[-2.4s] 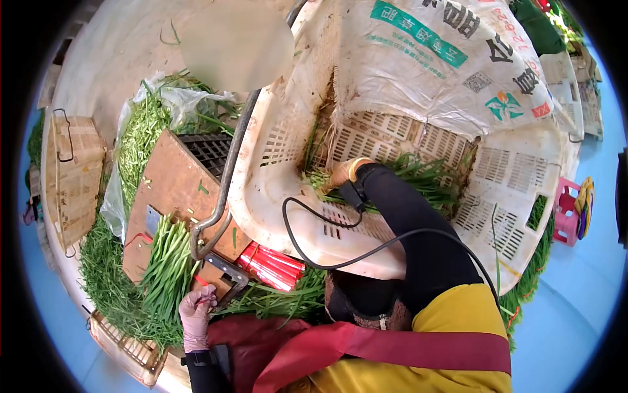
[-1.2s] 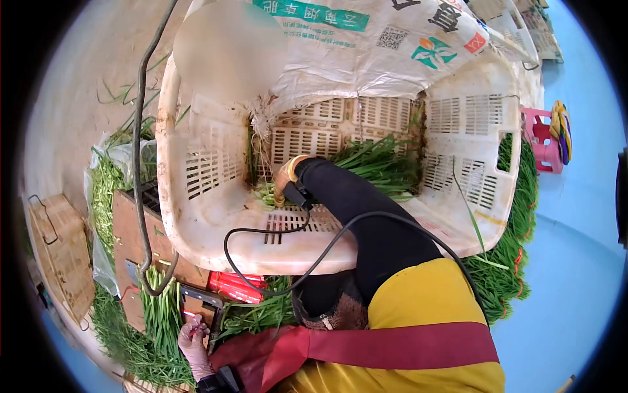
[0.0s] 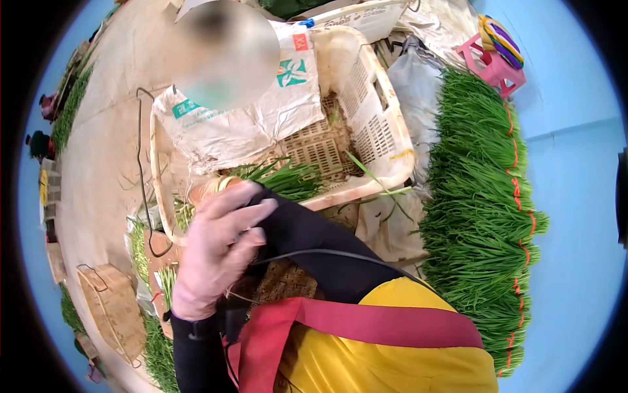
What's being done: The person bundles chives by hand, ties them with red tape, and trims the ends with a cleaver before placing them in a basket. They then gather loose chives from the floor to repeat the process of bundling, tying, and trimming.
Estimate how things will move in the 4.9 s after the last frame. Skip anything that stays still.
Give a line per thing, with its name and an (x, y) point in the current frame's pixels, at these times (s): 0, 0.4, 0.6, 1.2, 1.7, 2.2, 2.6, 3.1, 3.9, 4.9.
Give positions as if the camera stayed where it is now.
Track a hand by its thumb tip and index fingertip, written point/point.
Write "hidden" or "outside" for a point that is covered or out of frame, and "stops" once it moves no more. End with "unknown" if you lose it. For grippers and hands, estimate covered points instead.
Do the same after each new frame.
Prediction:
large bunch of green chives: (270, 185) (286, 181) (297, 177) (270, 181) (254, 174) (235, 185) (222, 196) (226, 207) (256, 195) (303, 177)
white printed woven sack: (245, 116) (245, 116) (245, 116) (245, 116) (245, 116) (245, 116) (251, 88) (246, 88) (223, 106) (215, 110)
single chive stalk: (373, 179) (373, 179) (356, 170) hidden hidden hidden hidden hidden hidden hidden
left hand: (263, 234)/(267, 205) (405, 223)/(413, 199) (410, 212)/(418, 186) unknown
right hand: (199, 220)/(206, 201) (228, 227)/(229, 201) (245, 230)/(242, 202) (268, 187)/(255, 161) (240, 171)/(219, 138) (235, 191)/(209, 158) (233, 209)/(199, 176) (230, 218)/(204, 191) (259, 206)/(235, 182) (306, 186)/(286, 164)

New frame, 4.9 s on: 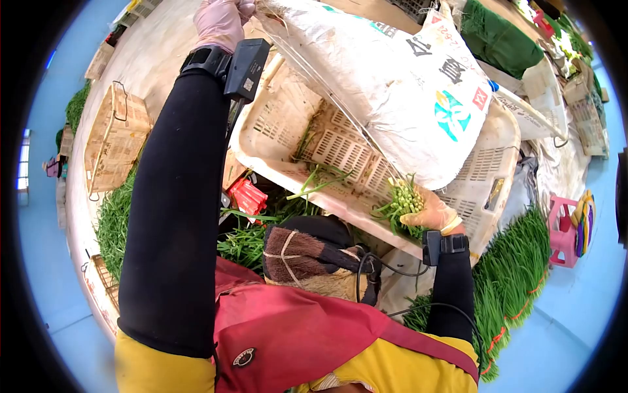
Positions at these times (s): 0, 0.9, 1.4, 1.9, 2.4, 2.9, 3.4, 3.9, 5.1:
large bunch of green chives: (402, 208) (355, 188) (349, 169) (299, 245) (270, 281) (293, 260) (224, 290) (203, 291) (214, 298)
white printed woven sack: (392, 88) (381, 102) stops
left hand: outside (313, 191)/(321, 182) (359, 140)/(369, 35) (170, 240)/(237, 183) (210, 289)/(253, 271) (276, 344)/(290, 308) (173, 326)/(163, 306) (183, 338)/(173, 324) (177, 339)/(170, 332)
right hand: (400, 220)/(397, 183) (355, 203)/(353, 158) (413, 114)/(444, 60) (484, 207)/(474, 141) (416, 212)/(407, 139) (401, 203)/(405, 145) (444, 183)/(413, 156) (377, 194)/(385, 172) (262, 227)/(271, 221)

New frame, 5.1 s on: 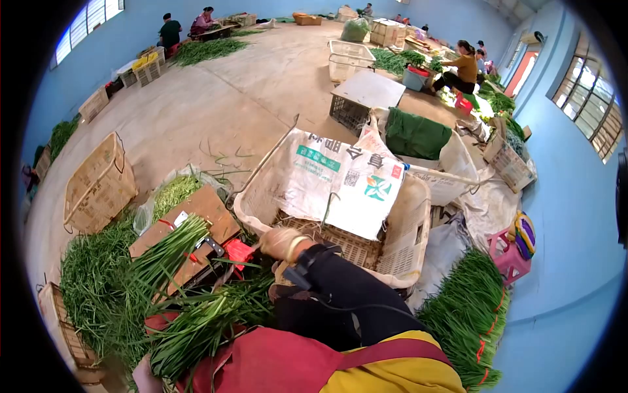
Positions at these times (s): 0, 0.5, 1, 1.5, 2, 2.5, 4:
large bunch of green chives: (201, 329) (189, 321) (166, 317) (181, 316) (177, 337) (176, 334) (179, 342)
left hand: (153, 366)/(147, 354) (169, 365)/(159, 353) (117, 316)/(121, 310) (116, 310)/(126, 295) (141, 372)/(134, 354) (167, 379)/(154, 364) (179, 385)/(167, 371)
right hand: (265, 244)/(269, 245) (392, 221)/(392, 209) (274, 249)/(264, 238) (226, 292)/(216, 262) (265, 213)/(251, 217) (198, 318)/(198, 284) (214, 294)/(209, 274)

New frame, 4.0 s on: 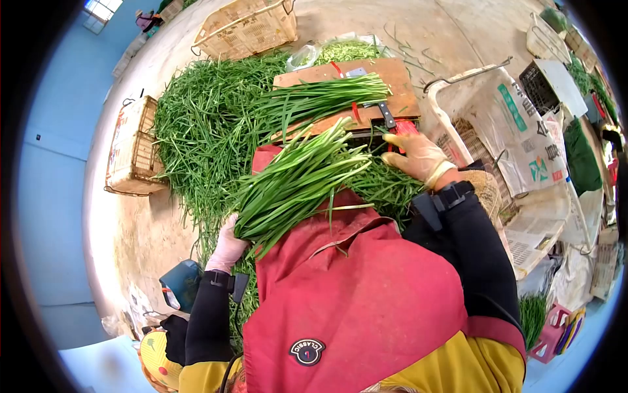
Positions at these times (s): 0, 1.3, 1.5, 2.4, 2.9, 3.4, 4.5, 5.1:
large bunch of green chives: (292, 187) (290, 190) (286, 186) (293, 189) (289, 175) (295, 187) (296, 194) (284, 209)
left hand: (256, 231)/(253, 211) (246, 226)/(249, 210) (245, 226)/(247, 210) (245, 222)/(250, 210) (251, 247)/(257, 228) (263, 265)/(276, 254) (263, 264)/(268, 253) (276, 271)/(280, 249)
right hand: (386, 158)/(388, 135) (329, 171)/(326, 152) (322, 157)/(334, 145) (368, 149)/(365, 142) (361, 159)/(349, 147) (396, 134)/(390, 123) (358, 151)/(352, 144) (370, 60)/(364, 65)

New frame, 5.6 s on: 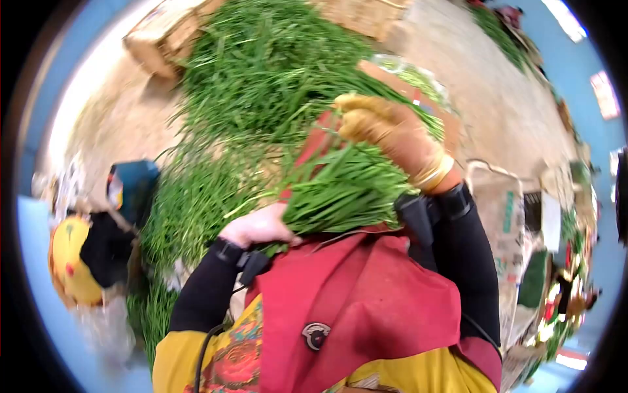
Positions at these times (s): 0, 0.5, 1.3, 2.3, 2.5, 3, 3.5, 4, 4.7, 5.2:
large bunch of green chives: (343, 192) (350, 185) (358, 176) (359, 168) (358, 171) (361, 170) (355, 173) (358, 173) (358, 174) (354, 172)
long-leaved chive stalk: hidden hidden hidden (489, 179) (511, 165) (394, 184) (387, 186) hidden hidden hidden
left hand: (294, 241)/(309, 219) (300, 236)/(309, 221) (302, 228)/(307, 213) (305, 220)/(311, 204) (307, 219)/(312, 207) (309, 206)/(312, 197) (315, 209)/(311, 207) (315, 210)/(311, 207) (314, 213)/(313, 201) (305, 217)/(306, 204)
right hand: (352, 114)/(341, 106) (394, 165)/(396, 152) (417, 175)/(415, 155) (516, 203)/(510, 191) (528, 202)/(523, 185) (428, 184)/(418, 181) (419, 186)/(408, 183) (421, 192)/(412, 184) (443, 199)/(435, 194) (412, 212)/(405, 204)

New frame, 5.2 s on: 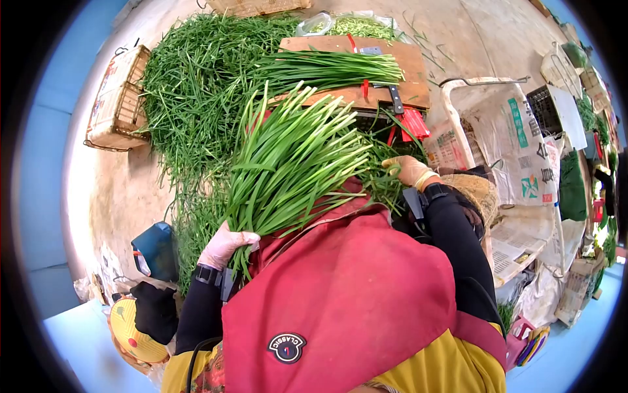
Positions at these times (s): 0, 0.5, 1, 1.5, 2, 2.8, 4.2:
large bunch of green chives: (289, 167) (288, 166) (291, 160) (280, 164) (260, 175) (255, 183) (278, 173)
small handful of chive stalks: (383, 182) (373, 174) (410, 152) (355, 151) (271, 191) (267, 189) hidden
left hand: (256, 236)/(257, 221) (255, 240)/(257, 218) (258, 235)/(259, 214) (258, 239)/(262, 219) (238, 222)/(255, 214) (265, 226)/(265, 212) (259, 225)/(261, 197)
right hand: (392, 171)/(383, 165) (372, 176)/(370, 173) (418, 119)/(414, 91) (391, 89)/(379, 43) (287, 155)/(283, 122) (281, 170)/(263, 118) (357, 136)/(351, 126)

